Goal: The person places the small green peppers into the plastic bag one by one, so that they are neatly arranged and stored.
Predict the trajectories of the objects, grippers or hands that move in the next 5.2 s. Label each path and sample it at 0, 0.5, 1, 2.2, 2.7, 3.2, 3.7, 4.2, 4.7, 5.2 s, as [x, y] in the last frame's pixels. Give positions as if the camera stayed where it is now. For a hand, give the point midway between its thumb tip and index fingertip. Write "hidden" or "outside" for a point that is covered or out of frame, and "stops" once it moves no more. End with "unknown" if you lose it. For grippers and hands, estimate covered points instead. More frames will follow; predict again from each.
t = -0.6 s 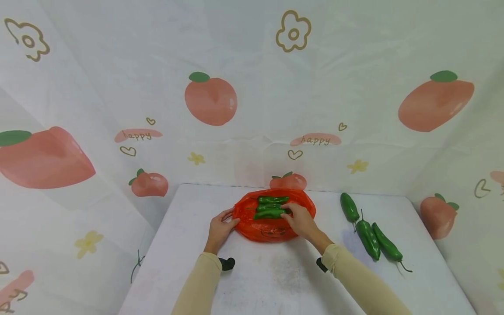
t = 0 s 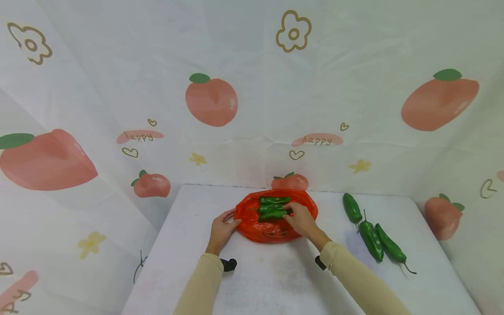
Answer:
right hand: [281, 214] [281, 216] [282, 215] [282, 205] [285, 208] [294, 210] [301, 211] [308, 209] [319, 209] [326, 211]

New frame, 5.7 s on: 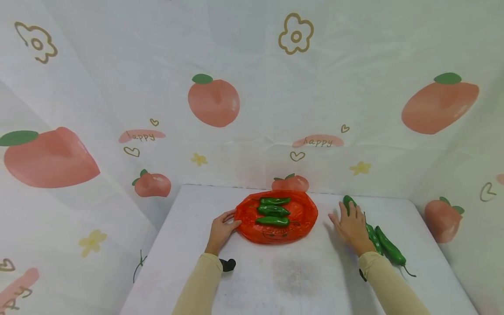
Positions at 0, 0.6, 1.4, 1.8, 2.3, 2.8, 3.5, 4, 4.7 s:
plump green pepper: [351, 207] [351, 207] [351, 207] [351, 207] [353, 204] [352, 195] [345, 192] [335, 192] [318, 193]
right hand: [335, 210] [344, 209] [349, 208] [351, 211] [354, 209] [353, 198] [346, 195] [338, 195] [323, 197]

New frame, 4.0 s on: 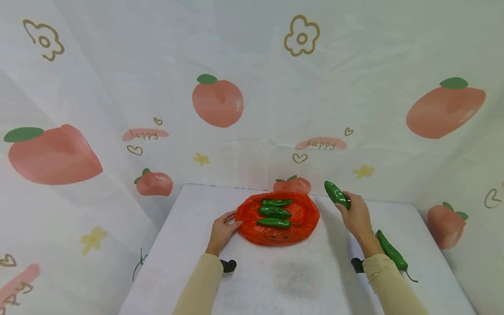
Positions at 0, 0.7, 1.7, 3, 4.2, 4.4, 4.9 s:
plump green pepper: [338, 195] [321, 195] [298, 200] [281, 207] [275, 204] stops
right hand: [340, 198] [325, 199] [302, 203] [288, 208] [281, 203] stops

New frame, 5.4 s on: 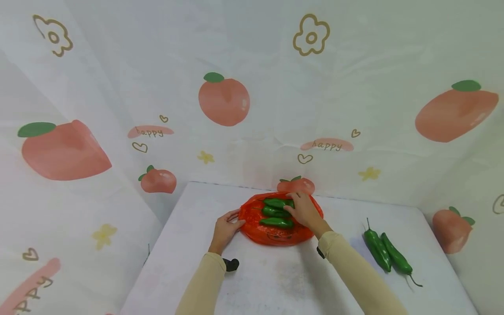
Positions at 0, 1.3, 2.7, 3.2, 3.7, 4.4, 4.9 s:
right hand: [284, 203] [297, 208] [323, 216] [340, 226] [359, 235] [372, 240] [376, 241]

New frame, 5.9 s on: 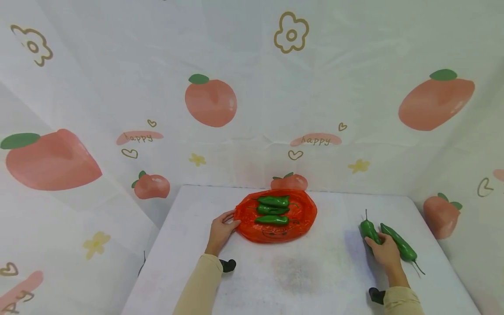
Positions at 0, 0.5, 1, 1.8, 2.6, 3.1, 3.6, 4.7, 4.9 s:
green pepper with thin stem: [373, 236] [366, 230] [358, 221] [341, 211] [322, 207] [308, 207] [294, 211] [276, 211] [273, 210]
right hand: [375, 237] [369, 230] [362, 222] [345, 211] [327, 207] [312, 208] [298, 211] [277, 211] [275, 211]

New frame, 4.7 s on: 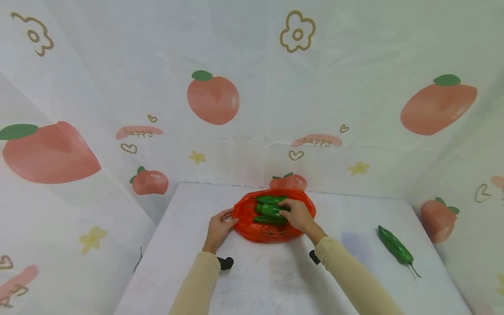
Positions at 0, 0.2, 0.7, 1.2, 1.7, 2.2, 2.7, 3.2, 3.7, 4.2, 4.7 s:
right hand: [277, 211] [274, 210] [269, 211] [269, 211] [270, 207] [272, 204] [276, 199] [283, 199] unknown

